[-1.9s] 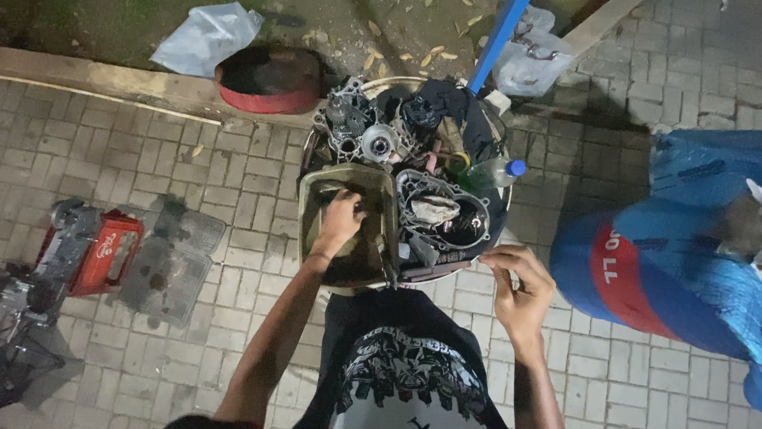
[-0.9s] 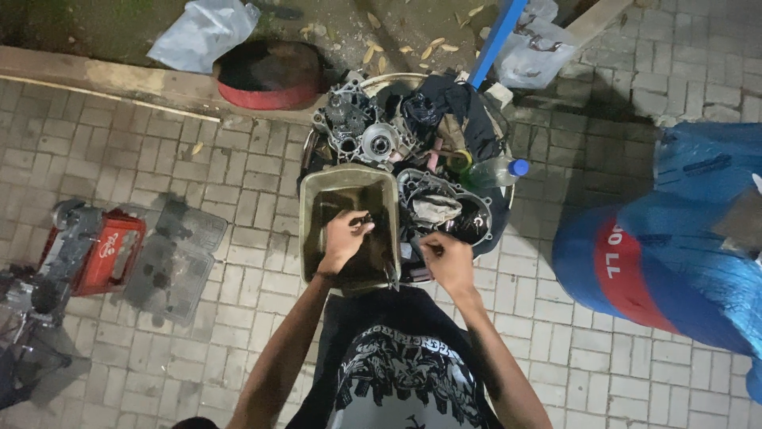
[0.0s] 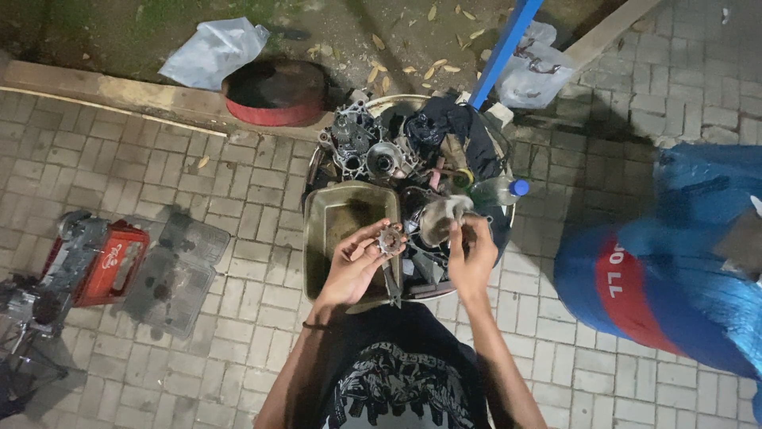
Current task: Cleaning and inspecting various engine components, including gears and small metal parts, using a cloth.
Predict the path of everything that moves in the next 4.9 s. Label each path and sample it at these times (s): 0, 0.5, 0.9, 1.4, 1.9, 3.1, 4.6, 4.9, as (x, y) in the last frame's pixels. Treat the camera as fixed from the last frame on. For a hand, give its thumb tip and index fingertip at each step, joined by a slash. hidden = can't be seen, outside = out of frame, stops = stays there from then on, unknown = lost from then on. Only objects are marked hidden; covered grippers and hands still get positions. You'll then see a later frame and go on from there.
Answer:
stained off-white cloth: (442, 219) (374, 238) (388, 240) (411, 266) (415, 270) (413, 272) (436, 274) (435, 270)
left hand: (379, 248)/(385, 223) (384, 249)/(381, 256) (392, 238)/(392, 241) (423, 263)/(419, 227) (418, 261)/(406, 263) (417, 250)/(408, 280) (433, 290)/(413, 298) (395, 286)/(390, 278)
right hand: (459, 224)/(458, 226) (397, 256)/(380, 231) (439, 277)/(433, 301) (422, 260)/(419, 262) (434, 260)/(434, 262) (422, 270)/(428, 266) (460, 247)/(452, 245) (462, 264)/(465, 262)

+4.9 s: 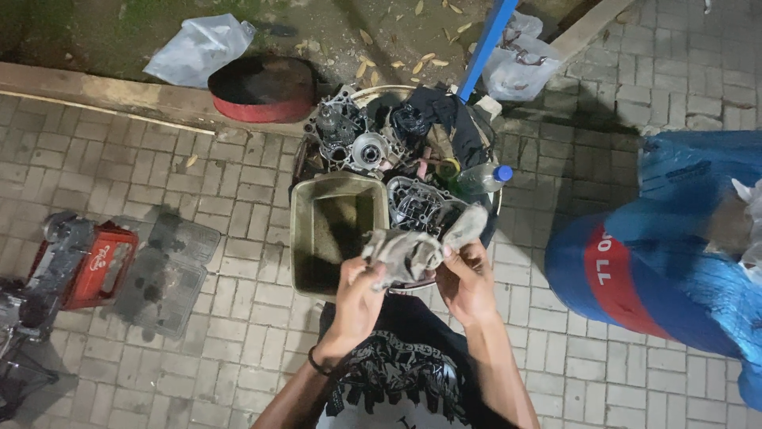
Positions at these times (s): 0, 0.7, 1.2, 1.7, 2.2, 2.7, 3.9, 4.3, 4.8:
small metal sprocket: hidden hidden hidden hidden hidden hidden (395, 237) (395, 236) (416, 250)
stained off-white cloth: (417, 250) (436, 262) (436, 261) (438, 263) (428, 268) (438, 258) (440, 246) (442, 202) (437, 201)
left hand: (379, 269)/(373, 261) (410, 246)/(391, 289) (419, 254)/(411, 275) (424, 268)/(420, 256) (416, 248)/(392, 276) (412, 274)/(401, 246) (382, 235)/(380, 236) (382, 236)/(380, 235) (415, 270)/(414, 227)
right hand: (446, 248)/(449, 246) (427, 263)/(419, 259) (429, 262)/(420, 279) (439, 272)/(424, 268) (407, 284)/(405, 285) (465, 258)/(480, 247) (436, 241)/(442, 233) (449, 208)/(485, 181) (422, 254)/(427, 254)

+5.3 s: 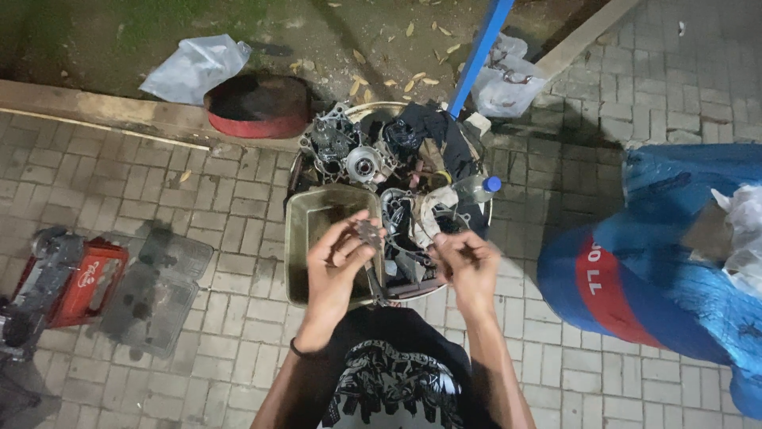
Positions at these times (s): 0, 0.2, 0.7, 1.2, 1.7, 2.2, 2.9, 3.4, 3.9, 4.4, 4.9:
small metal sprocket: (368, 232) (343, 232) (315, 237) (304, 246) (286, 257) (328, 246) (361, 268) (372, 249) (401, 267) (406, 286) (397, 269)
thin pinkish sanding stick: hidden hidden hidden hidden hidden hidden hidden hidden (465, 282) (449, 303) (427, 294)
left hand: (375, 249)/(366, 217) (348, 246)/(335, 215) (317, 244)/(310, 225) (306, 250)/(300, 236) (283, 257)/(279, 244) (326, 249)/(326, 235) (334, 271)/(366, 245) (367, 262)/(375, 233) (387, 284)/(385, 265) (393, 303)/(401, 261) (389, 293)/(389, 238)
right hand: (437, 237)/(442, 251) (463, 238)/(473, 227) (426, 260)/(427, 259) (414, 280)/(405, 264) (467, 275)/(470, 274) (402, 282)/(413, 265) (385, 266)/(395, 274) (428, 266)/(426, 263) (452, 271)/(461, 263) (453, 284)/(452, 275) (436, 293)/(444, 266)

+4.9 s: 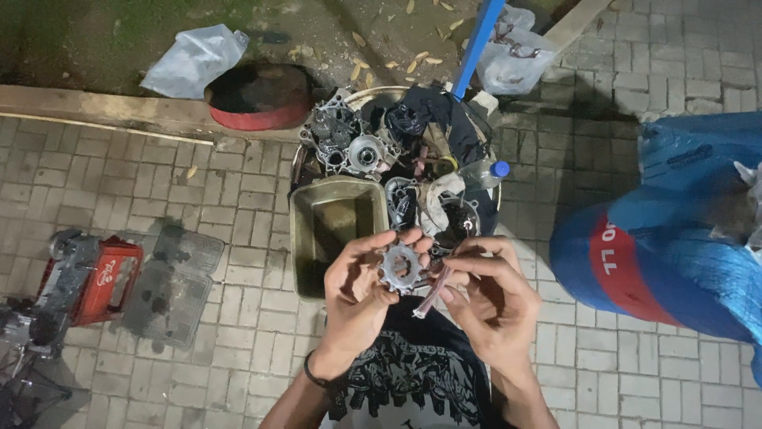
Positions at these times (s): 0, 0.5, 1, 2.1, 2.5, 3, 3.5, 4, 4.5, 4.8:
small metal sprocket: (401, 268) (411, 280) (416, 292) (419, 301) (411, 295) (413, 304) (421, 289) (416, 289) stops
thin pinkish sanding stick: (433, 292) (431, 299) (432, 325) (418, 374) (425, 355) (508, 283) (445, 363) (448, 347) (452, 334) (435, 365)
left hand: (394, 295)/(391, 236) (415, 297)/(410, 262) (401, 294)/(413, 277) (407, 302)/(412, 286) (400, 301)/(400, 287) (404, 304)/(404, 292) (407, 297)/(411, 279) (407, 292)/(406, 281) (387, 294)/(412, 284) (400, 295)/(404, 279)
right hand: (443, 290)/(450, 262) (438, 304)/(436, 293) (444, 337)/(435, 313) (420, 373)/(414, 363) (434, 357)/(424, 340) (500, 274)/(503, 268) (430, 357)/(440, 350) (436, 344)/(433, 313) (441, 333)/(450, 323) (435, 366)/(423, 335)

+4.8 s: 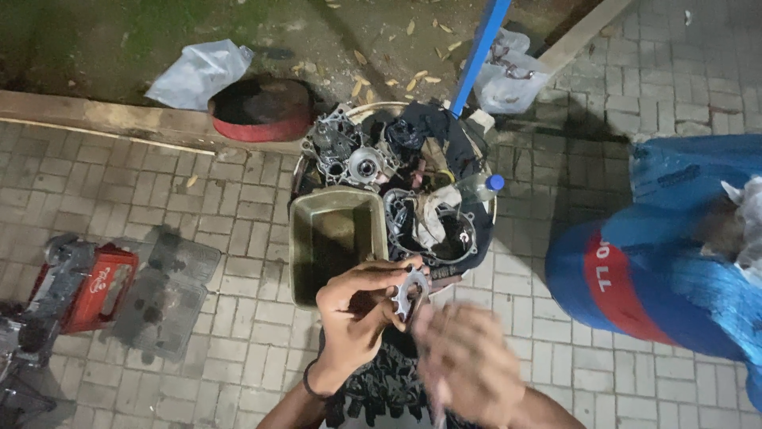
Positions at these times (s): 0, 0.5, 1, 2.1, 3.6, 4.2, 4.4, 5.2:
small metal sprocket: (411, 294) (406, 298) (400, 299) (413, 296) (399, 307) (403, 309) stops
thin pinkish sanding stick: (431, 369) (416, 378) (415, 377) (421, 374) (437, 357) (415, 382) (419, 384) (435, 381)
left hand: (398, 298)/(402, 282) (392, 297)/(397, 286) (387, 305)/(389, 289) (392, 304)/(404, 283) (393, 316)/(393, 297) (389, 304)/(394, 297) (390, 311)/(390, 298) (395, 307)/(401, 299)
right hand: (431, 370)/(419, 340) (420, 370)/(414, 344) (421, 377)/(409, 349) (431, 372)/(416, 346) (420, 353)/(427, 336) (419, 369)/(425, 359) (426, 379)/(412, 355) (424, 371)/(426, 350)

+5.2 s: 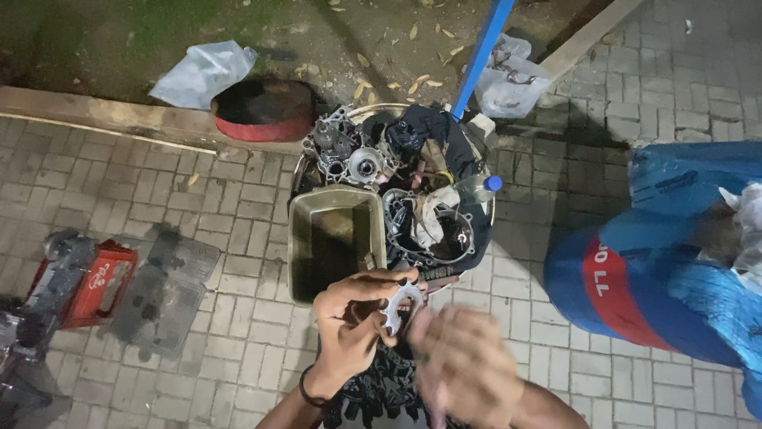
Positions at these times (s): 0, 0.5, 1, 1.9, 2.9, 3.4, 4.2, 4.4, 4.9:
small metal sprocket: (402, 306) (407, 308) (407, 304) (397, 289) (400, 285) (406, 294) (406, 292) (402, 289) (398, 293)
thin pinkish sanding stick: (430, 375) (409, 374) (419, 364) (489, 286) (421, 281) (436, 280) (442, 262) (430, 277) (430, 273)
left hand: (392, 302)/(397, 293) (393, 313)/(395, 294) (392, 300)/(398, 291) (383, 297)/(386, 272) (402, 314)/(396, 279) (407, 308)/(393, 263) (406, 301)/(399, 276) (405, 301)/(394, 278) (402, 302)/(389, 279)
right hand: (418, 365)/(421, 345) (420, 388)/(408, 357) (419, 380)/(414, 347) (475, 297)/(518, 262) (426, 300)/(424, 293) (432, 319)/(421, 304) (430, 330)/(424, 295) (425, 337)/(413, 314) (426, 329)/(412, 311)

